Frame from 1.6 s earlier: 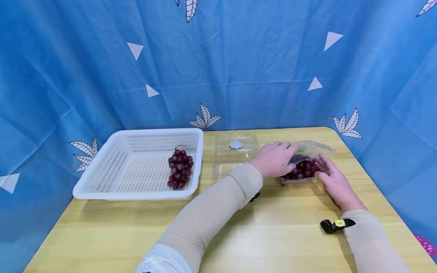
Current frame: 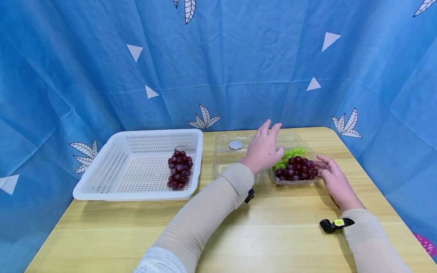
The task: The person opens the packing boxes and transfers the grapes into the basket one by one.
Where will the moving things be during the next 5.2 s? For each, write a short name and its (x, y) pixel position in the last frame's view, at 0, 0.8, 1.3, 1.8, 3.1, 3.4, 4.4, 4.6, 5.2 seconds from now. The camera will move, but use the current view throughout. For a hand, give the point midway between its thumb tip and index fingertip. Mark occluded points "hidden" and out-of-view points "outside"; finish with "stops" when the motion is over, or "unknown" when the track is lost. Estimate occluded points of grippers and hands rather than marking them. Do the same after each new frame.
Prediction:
bunch of green grapes: (290, 156) (290, 156) (290, 156) (290, 156) (298, 152) (297, 151) (295, 152) (296, 151) (301, 149)
left hand: (280, 134) (301, 153) (307, 157) (306, 160) (305, 164) (306, 163) (305, 164) (304, 164) (309, 162)

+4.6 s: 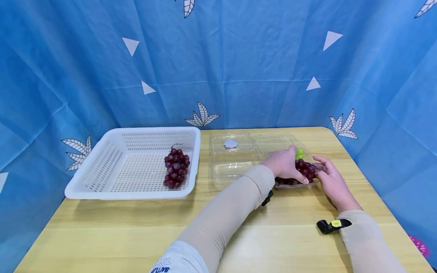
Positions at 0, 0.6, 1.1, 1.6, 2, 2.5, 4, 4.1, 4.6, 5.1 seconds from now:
bunch of green grapes: (298, 154) (302, 153) (298, 154) (295, 156) (289, 151) (281, 129) (159, 139) (156, 142) (146, 151) (150, 162)
left hand: (302, 164) (307, 162) (299, 150) (291, 159) (288, 149) (281, 117) (169, 125) (164, 128) (150, 140) unknown

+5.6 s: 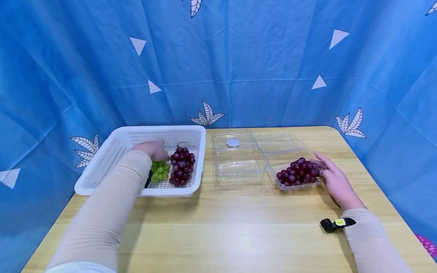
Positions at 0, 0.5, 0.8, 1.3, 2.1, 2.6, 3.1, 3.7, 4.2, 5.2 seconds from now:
left hand: (163, 156) (168, 141) (179, 132) (209, 127) (241, 143) (260, 145) (290, 157) (312, 170) (307, 169) (304, 169)

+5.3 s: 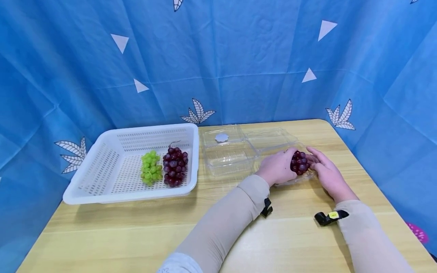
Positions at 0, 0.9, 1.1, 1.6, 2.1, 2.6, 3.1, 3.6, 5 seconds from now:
large bunch of dark red grapes: (296, 164) (296, 155) (297, 153) (292, 141) (261, 124) (227, 120) (192, 120) (143, 130) (119, 159)
left hand: (296, 162) (294, 152) (295, 150) (291, 135) (261, 119) (227, 113) (189, 111) (137, 118) (122, 145)

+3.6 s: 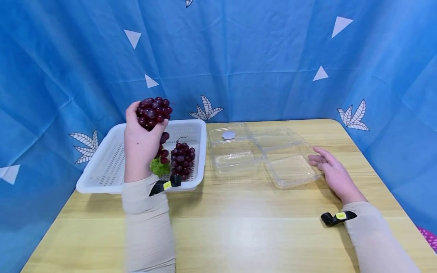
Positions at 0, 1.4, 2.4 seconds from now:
large bunch of dark red grapes: (154, 120) (131, 148) (132, 158)
left hand: (150, 108) (135, 134) (134, 150)

